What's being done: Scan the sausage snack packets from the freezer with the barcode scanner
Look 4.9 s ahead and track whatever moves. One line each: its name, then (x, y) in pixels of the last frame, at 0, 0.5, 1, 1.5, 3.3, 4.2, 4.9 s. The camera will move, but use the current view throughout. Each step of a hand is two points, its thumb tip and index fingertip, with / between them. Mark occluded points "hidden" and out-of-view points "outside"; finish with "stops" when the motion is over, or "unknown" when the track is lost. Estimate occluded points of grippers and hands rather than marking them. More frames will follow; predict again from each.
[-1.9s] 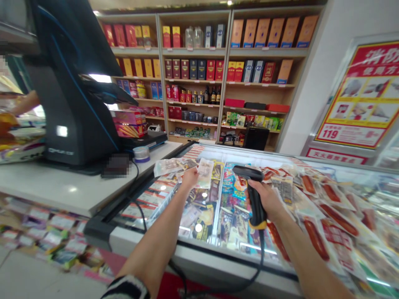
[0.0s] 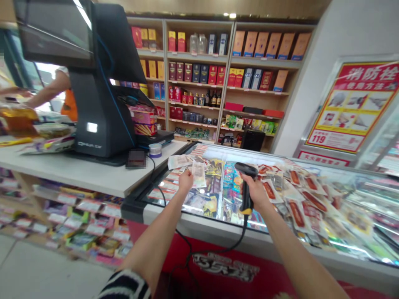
black and yellow barcode scanner: (247, 184) (215, 183) (200, 184) (226, 171) (267, 184) (291, 195) (261, 192)
red sausage packet: hidden hidden (250, 167) (255, 158) hidden (231, 164) (231, 164)
red sausage packet: hidden hidden hidden hidden hidden (244, 190) (222, 170)
left hand: (192, 175)/(193, 175) (218, 178)/(223, 182) (204, 177)/(205, 181) (223, 162)/(230, 167) unknown
right hand: (242, 176)/(241, 185) (216, 186)/(215, 179) (250, 174)/(248, 173) (236, 166)/(230, 168) (263, 176)/(261, 184) (287, 185)/(285, 194) (258, 181)/(255, 190)

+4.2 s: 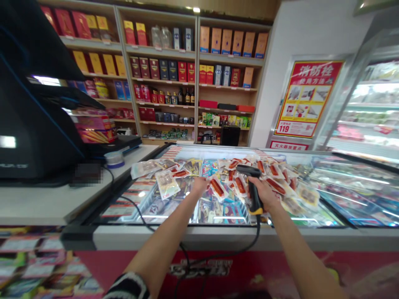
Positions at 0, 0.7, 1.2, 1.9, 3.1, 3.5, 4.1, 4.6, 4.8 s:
black and yellow barcode scanner: (253, 187) (225, 189) (262, 183) (258, 188) (258, 182) (264, 184) (271, 185) (249, 183) (240, 183)
red sausage packet: (217, 188) (194, 171) (183, 172) stops
red sausage packet: (241, 185) (241, 185) (241, 185) (242, 185) hidden (170, 172) stops
clear packet of dark snack: hidden hidden hidden hidden hidden (244, 173) (244, 171) (222, 167) (214, 169)
left hand: (210, 177)/(208, 177) (187, 171)/(188, 171) (193, 169)/(192, 169) (233, 179)/(231, 179) unknown
right hand: (249, 178)/(248, 187) (221, 179)/(220, 189) (259, 174)/(259, 183) (254, 179)/(253, 187) (255, 174)/(254, 181) (262, 175)/(260, 182) (269, 176)/(268, 182) (247, 173)/(245, 181) (237, 172)/(235, 182)

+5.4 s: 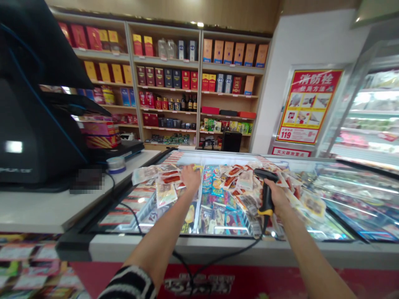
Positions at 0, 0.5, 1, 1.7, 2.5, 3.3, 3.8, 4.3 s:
black and yellow barcode scanner: (267, 189) (262, 193) (233, 194) (238, 191) (243, 183) (229, 188) (222, 188) (248, 185)
red sausage packet: (229, 181) (226, 180) (194, 180) (179, 176) (174, 168) (174, 168) (174, 168) hidden
small clear snack packet: hidden hidden hidden hidden (211, 168) (199, 170) (195, 171) (181, 172)
left hand: (199, 172)/(194, 167) (224, 185)/(221, 183) (195, 184)/(195, 182) (182, 182)/(183, 175) (206, 173)/(206, 168) (198, 176)/(196, 174) (197, 178)/(195, 177) (186, 175)/(180, 168)
right hand: (264, 180)/(263, 187) (258, 183)/(258, 191) (228, 184)/(228, 192) (234, 182)/(233, 190) (242, 176)/(240, 184) (226, 177)/(224, 187) (220, 176)/(217, 183) (245, 175)/(245, 182)

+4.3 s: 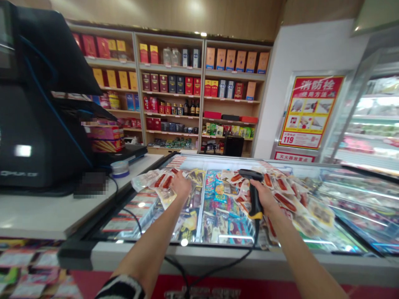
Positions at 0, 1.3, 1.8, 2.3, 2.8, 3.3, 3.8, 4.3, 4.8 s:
black and yellow barcode scanner: (254, 191) (242, 196) (250, 193) (267, 191) (275, 194) (254, 194) (245, 196) (257, 192) (263, 191)
clear packet of brown snack: hidden hidden (190, 178) (173, 182) (173, 182) (173, 182) (173, 182) hidden hidden
red sausage packet: hidden hidden hidden (237, 177) (237, 176) (215, 176) (205, 178) (175, 174) (175, 178)
right hand: (250, 181)/(250, 189) (239, 185)/(237, 192) (247, 182)/(246, 190) (264, 182)/(263, 189) (273, 184)/(271, 191) (251, 184)/(249, 193) (242, 185)/(240, 194) (254, 182)/(253, 189) (262, 182)/(259, 188)

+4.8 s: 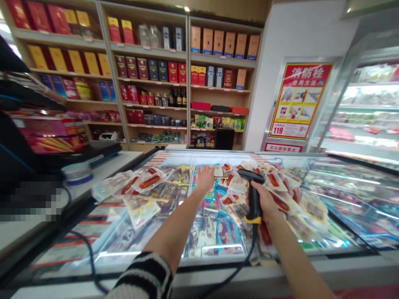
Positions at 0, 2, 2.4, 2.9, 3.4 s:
black and yellow barcode scanner: (254, 193) (228, 203) (221, 200) (241, 195) (232, 195)
pale white snack packet: (216, 171) (185, 189) (183, 188) (139, 182) (148, 181)
left hand: (212, 175)/(214, 171) (186, 193)/(186, 188) (183, 192)/(184, 186) (153, 184)/(150, 172) (163, 190)/(161, 179)
right hand: (252, 183)/(250, 189) (225, 188)/(222, 200) (217, 186)/(213, 195) (238, 183)/(237, 193) (230, 183)/(228, 191)

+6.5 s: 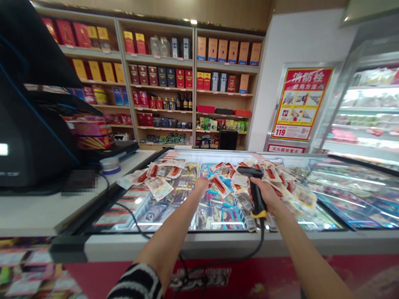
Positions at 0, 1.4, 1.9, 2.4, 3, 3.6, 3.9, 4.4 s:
black and yellow barcode scanner: (255, 189) (238, 183) (260, 180) (260, 180) (239, 184) (230, 185) (230, 181) (221, 181)
red sausage packet: (219, 185) hidden (185, 175) (185, 175) (185, 175) (185, 175) (185, 175) hidden
transparent snack packet: hidden hidden (220, 171) (220, 172) (210, 181) (208, 179) (201, 176) (195, 176)
right hand: (251, 179)/(250, 188) (236, 174)/(235, 181) (258, 173)/(257, 179) (257, 172)/(257, 178) (236, 174)/(236, 182) (227, 174)/(226, 182) (227, 171)/(226, 179) (217, 172)/(216, 179)

